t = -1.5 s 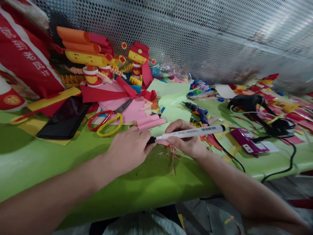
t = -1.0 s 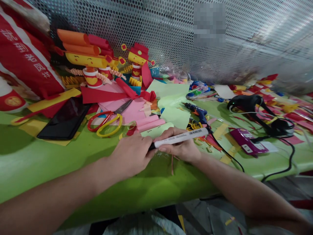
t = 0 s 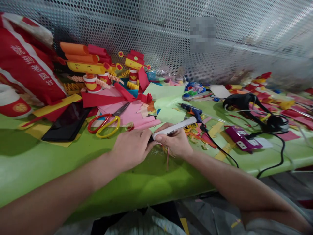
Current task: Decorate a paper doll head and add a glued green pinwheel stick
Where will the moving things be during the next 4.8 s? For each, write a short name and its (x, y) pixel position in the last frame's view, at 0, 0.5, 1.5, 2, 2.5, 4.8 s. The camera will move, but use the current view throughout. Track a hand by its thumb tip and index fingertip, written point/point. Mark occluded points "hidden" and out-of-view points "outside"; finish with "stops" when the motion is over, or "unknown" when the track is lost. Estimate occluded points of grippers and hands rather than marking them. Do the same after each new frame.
white marker pen: (175, 128) (153, 112) (131, 114) stops
black marker cap: (151, 139) (131, 124) hidden hidden hidden (115, 119)
pale green paper sheet: (165, 91) (165, 91) (161, 91) (171, 84) hidden (150, 84)
left hand: (152, 141)/(146, 138) (138, 125)/(132, 123) (126, 122)/(120, 123) (131, 125)/(126, 127) (130, 126)/(127, 129) (123, 126)/(123, 122)
right hand: (153, 139)/(157, 136) (170, 120)/(159, 127) (163, 104)/(160, 108) (162, 94)/(161, 93) unknown

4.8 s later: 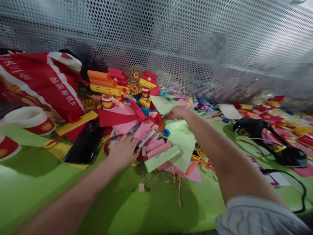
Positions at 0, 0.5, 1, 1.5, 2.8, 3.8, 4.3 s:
pale green paper sheet: (164, 104) (166, 105) (168, 102) (169, 103) (177, 108) stops
pink paper sheets: (130, 124) (130, 124) (130, 124) (130, 124) (126, 122) (137, 119) (130, 117)
left hand: (138, 148)/(137, 143) (139, 148)/(137, 144) (138, 149)/(137, 144) (135, 150)/(137, 141) (129, 148)/(133, 142) (123, 149)/(128, 141) (124, 148)/(128, 141)
right hand: (168, 118)/(171, 116) (162, 121)/(163, 114) (172, 110)/(172, 109) (171, 112)/(171, 102) (131, 118)/(129, 114) (146, 114)/(147, 111) (143, 124)/(143, 121)

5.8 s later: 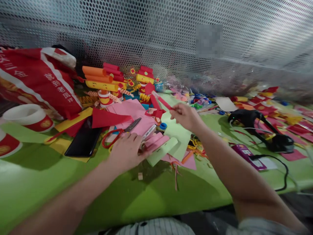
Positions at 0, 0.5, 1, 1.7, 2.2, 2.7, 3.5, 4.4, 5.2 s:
red pen: (164, 103) (167, 124) (167, 129) (169, 129) (173, 154) (178, 162) (181, 143) (178, 151) (171, 155)
doll head of green and pink paper rolls: (159, 146) (158, 140) stops
left hand: (148, 151)/(139, 143) (143, 150)/(140, 141) (147, 152)/(148, 149) (142, 161)/(151, 155) (155, 156)/(151, 152) (163, 170)/(152, 169) (152, 162)/(158, 154) (155, 166)/(157, 156) (155, 166)/(157, 158)
right hand: (169, 113)/(170, 113) (176, 130)/(173, 135) (173, 134)/(171, 137) (175, 136)/(174, 135) (180, 155)/(177, 152) (167, 167)/(166, 167) (172, 142)/(173, 144) (167, 149)/(167, 150) (161, 155)/(161, 152)

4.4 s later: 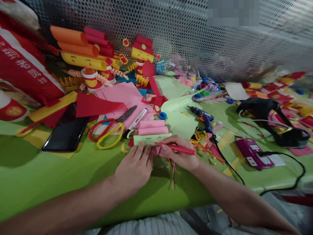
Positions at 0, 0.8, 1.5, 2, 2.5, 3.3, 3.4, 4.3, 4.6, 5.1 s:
red pen: (177, 148) (168, 153) (166, 151) (164, 150) (165, 150) (172, 154) (172, 155) (180, 151) (182, 154) (173, 158)
left hand: (149, 162)/(152, 152) (149, 163)/(153, 153) (149, 163)/(152, 153) (149, 163)/(153, 153) (149, 163)/(153, 153) (149, 163)/(152, 153) (149, 164)/(152, 153) (151, 161)/(152, 152) (150, 154)/(146, 151) (150, 159)/(149, 157)
right hand: (163, 146)/(164, 146) (156, 152)/(156, 149) (155, 150)/(155, 147) (153, 150)/(152, 146) (154, 149)/(154, 147) (159, 151)/(161, 151) (159, 151)/(161, 151) (165, 149)/(168, 146) (168, 158)/(171, 154) (160, 166)/(162, 161)

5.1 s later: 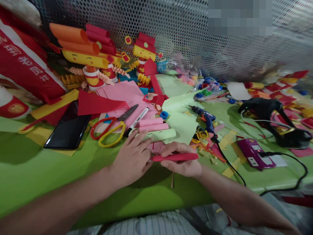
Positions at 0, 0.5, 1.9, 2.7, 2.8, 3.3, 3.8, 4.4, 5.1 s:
white marker pen: (140, 118) (140, 118) (142, 112) (188, 159) (190, 159) (238, 139) (183, 140) (178, 149) (175, 148)
black marker cap: (128, 133) (128, 133) (124, 120) (154, 161) (155, 161) (144, 157) hidden hidden hidden
red pen: (175, 157) (173, 162) (161, 162) (166, 164) (167, 164) (170, 165) stops
left hand: (152, 157)/(150, 156) (156, 166)/(156, 162) (126, 124)/(125, 121) (161, 167)/(149, 162) (162, 168)/(149, 163) (161, 165)/(146, 174) (164, 172)/(157, 162) (160, 171)/(157, 163) (160, 170)/(158, 163)
right hand: (161, 164)/(164, 160) (158, 171)/(159, 167) (163, 153)/(153, 154) (166, 164)/(164, 161) (168, 163)/(165, 161) (207, 140)/(203, 147) (166, 138)/(165, 134) (161, 144)/(160, 143) (159, 145)/(157, 143)

